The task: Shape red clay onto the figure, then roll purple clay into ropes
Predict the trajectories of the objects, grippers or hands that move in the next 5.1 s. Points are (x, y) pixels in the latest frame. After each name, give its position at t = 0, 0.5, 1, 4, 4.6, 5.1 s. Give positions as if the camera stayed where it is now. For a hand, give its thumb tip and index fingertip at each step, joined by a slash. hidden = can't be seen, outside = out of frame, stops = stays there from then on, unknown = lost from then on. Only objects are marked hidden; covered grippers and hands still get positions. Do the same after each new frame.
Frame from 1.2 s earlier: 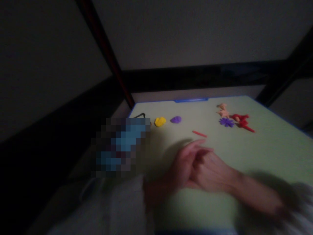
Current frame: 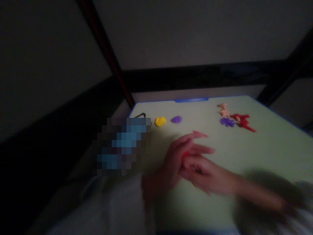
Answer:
small red clay lump: (185, 157) hidden hidden (199, 140) (198, 143) (196, 140)
left hand: (194, 139)/(203, 137) (196, 143)/(207, 136) (199, 143)/(207, 142) (195, 139)/(194, 149) (194, 141)/(195, 146) (193, 136)/(194, 148)
right hand: (179, 176)/(193, 179) (182, 185)/(191, 184) (186, 179)/(190, 183) (197, 146)/(193, 138) (199, 148)/(190, 139) (197, 146)/(192, 137)

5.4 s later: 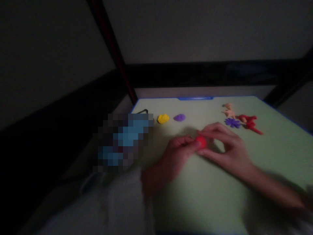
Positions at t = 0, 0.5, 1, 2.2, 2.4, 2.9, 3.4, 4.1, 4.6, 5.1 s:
left hand: (200, 143)/(200, 146) (201, 141)/(203, 145) (198, 138)/(196, 144) (196, 137)/(196, 141) (198, 139)/(203, 146) (198, 137)/(199, 145) (197, 140)/(198, 145) (199, 139)/(198, 148) (198, 136)/(202, 140) (197, 137)/(202, 141)
right hand: (198, 150)/(196, 137) (201, 148)/(197, 135) (203, 146)/(197, 138) (201, 147)/(196, 133) (201, 148)/(195, 138) (201, 148)/(193, 139) (200, 147)/(194, 137) stops

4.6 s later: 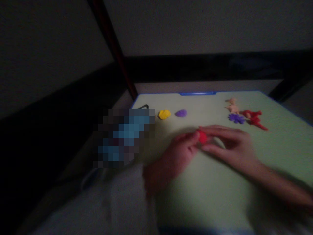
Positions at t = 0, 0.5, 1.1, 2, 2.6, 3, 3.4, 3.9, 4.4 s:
left hand: (201, 131)/(205, 136) (200, 133)/(205, 137) (201, 137)/(201, 141) (201, 135)/(202, 140) (198, 130)/(202, 135) unknown

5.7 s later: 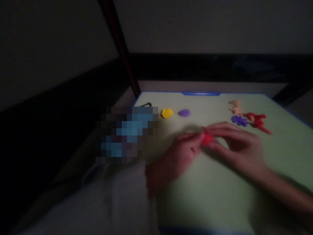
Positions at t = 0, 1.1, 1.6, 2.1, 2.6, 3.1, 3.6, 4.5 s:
left hand: (204, 133)/(208, 138) (205, 134)/(208, 137) (205, 133)/(208, 134) (204, 132)/(204, 136) (209, 138)/(208, 141) (206, 137)/(207, 140) (205, 134)/(209, 135) (207, 136)/(210, 139)

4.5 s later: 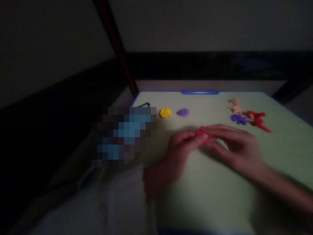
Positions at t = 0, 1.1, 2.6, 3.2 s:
small red clay lump: (202, 134) (207, 137) stops
left hand: (206, 136)/(209, 139) (204, 137)/(205, 141) (205, 136)/(207, 140) (202, 132)/(200, 141)

